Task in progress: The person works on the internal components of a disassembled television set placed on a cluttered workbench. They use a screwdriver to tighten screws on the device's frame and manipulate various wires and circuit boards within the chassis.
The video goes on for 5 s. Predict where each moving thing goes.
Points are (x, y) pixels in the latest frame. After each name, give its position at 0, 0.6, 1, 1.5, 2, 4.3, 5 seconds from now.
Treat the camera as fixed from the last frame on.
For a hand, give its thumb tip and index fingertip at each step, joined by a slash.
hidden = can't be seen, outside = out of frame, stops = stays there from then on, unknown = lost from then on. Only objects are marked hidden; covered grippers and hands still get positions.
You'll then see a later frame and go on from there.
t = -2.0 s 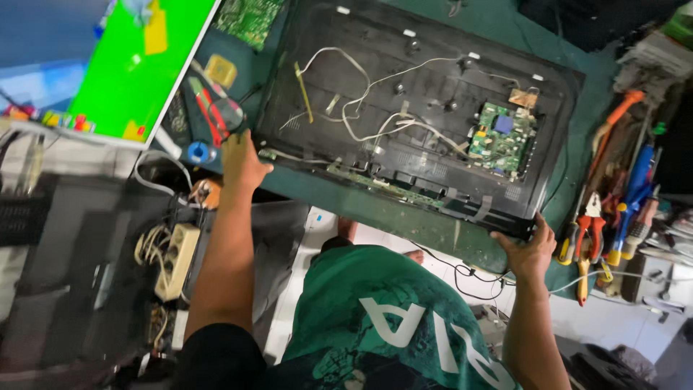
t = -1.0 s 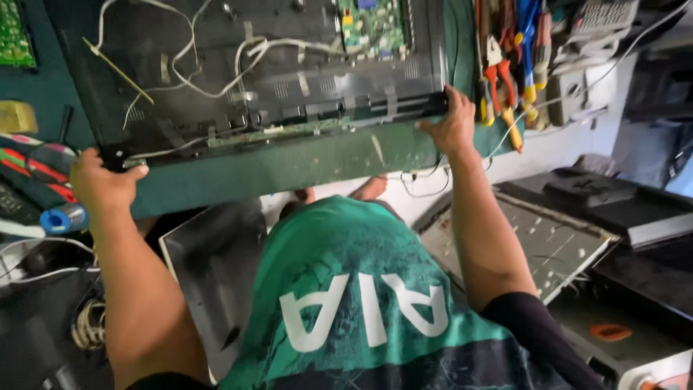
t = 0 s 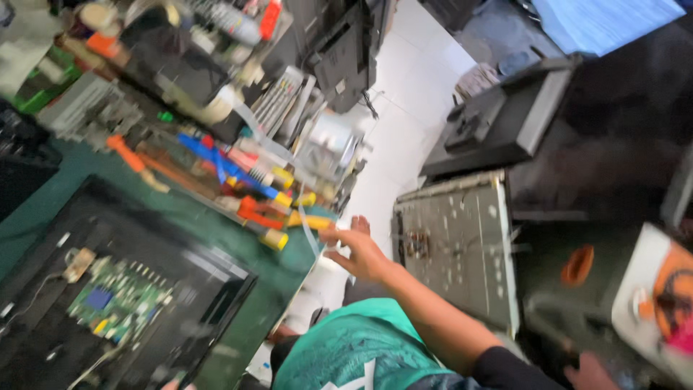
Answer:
black plastic TV back cover: (344, 60) (344, 60) (344, 60) (341, 50) (351, 82) (210, 17) (102, 279)
left hand: (226, 363)/(212, 345) (340, 245)/(342, 234) (374, 165)/(378, 157) (361, 88)/(360, 80) (343, 75)/(336, 67) outside unknown
right hand: (329, 259)/(323, 240) (384, 178)/(376, 168) (373, 111)/(368, 99) (353, 12)/(344, 3) (364, 30)/(369, 31) outside unknown

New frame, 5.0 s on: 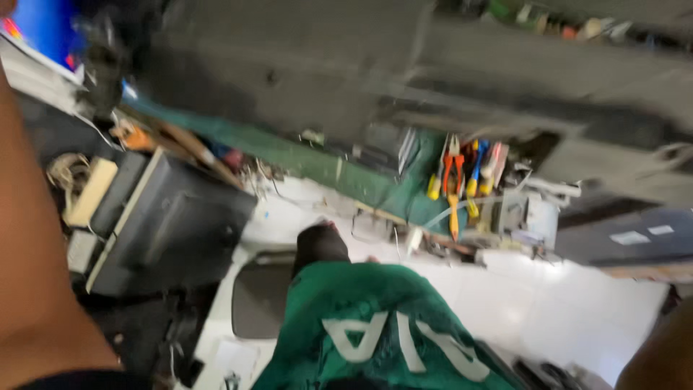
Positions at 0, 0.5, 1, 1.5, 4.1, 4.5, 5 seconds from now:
black plastic TV back cover: (416, 63) (295, 43) (262, 61) (269, 59) outside outside outside
narrow circuit board strip with white cable: (223, 57) (223, 57) (223, 57) (223, 57) (223, 57) (223, 57) (192, 16)

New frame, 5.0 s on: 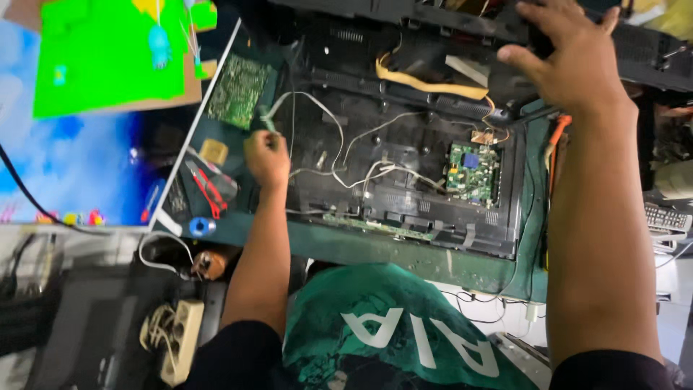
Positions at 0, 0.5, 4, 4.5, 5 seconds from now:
black plastic TV back cover: (444, 54) (398, 40) hidden hidden (420, 35)
narrow circuit board strip with white cable: (269, 126) (242, 55) hidden (270, 12) outside
left hand: (277, 136)/(274, 137) (247, 66)/(241, 61) (273, 17)/(269, 47) (269, 22)/(265, 16) (283, 18)/(276, 26)

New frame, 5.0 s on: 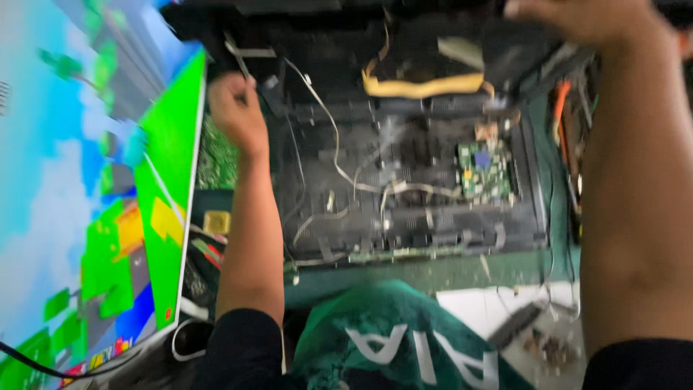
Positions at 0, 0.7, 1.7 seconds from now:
black plastic TV back cover: (401, 54) (396, 36) (389, 32)
narrow circuit board strip with white cable: (238, 61) (241, 45) (241, 45)
left hand: (250, 79)/(244, 89) (260, 85)/(241, 54) (260, 81)/(240, 65)
right hand: (515, 12)/(531, 13) outside outside

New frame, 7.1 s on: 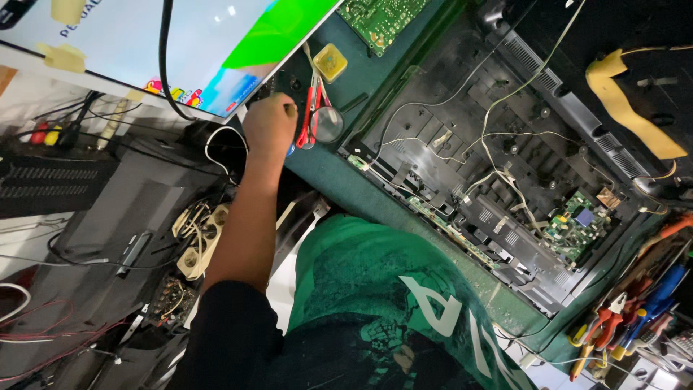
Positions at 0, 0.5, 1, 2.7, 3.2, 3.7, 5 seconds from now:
black plastic TV back cover: hidden hidden (663, 105) (684, 83) stops
long screwdriver with yellow and black handle: (585, 327) (585, 327) (585, 327) (585, 327) (591, 328) (580, 336) (602, 108)
left hand: (294, 112)/(292, 111) (304, 102)/(302, 101) (431, 134)/(426, 141) unknown

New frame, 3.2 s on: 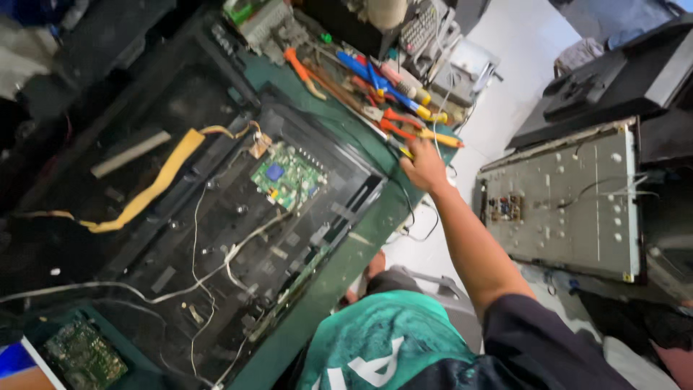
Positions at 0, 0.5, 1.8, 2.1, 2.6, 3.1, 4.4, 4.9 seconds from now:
long screwdriver with yellow and black handle: (398, 146) (374, 202) (71, 339) (90, 354) (83, 368) (89, 364) outside outside
right hand: (401, 164)/(406, 152) (403, 249)/(385, 232) (96, 367)/(68, 355) (79, 385)/(58, 368) outside/(57, 382) outside/(59, 374) outside outside

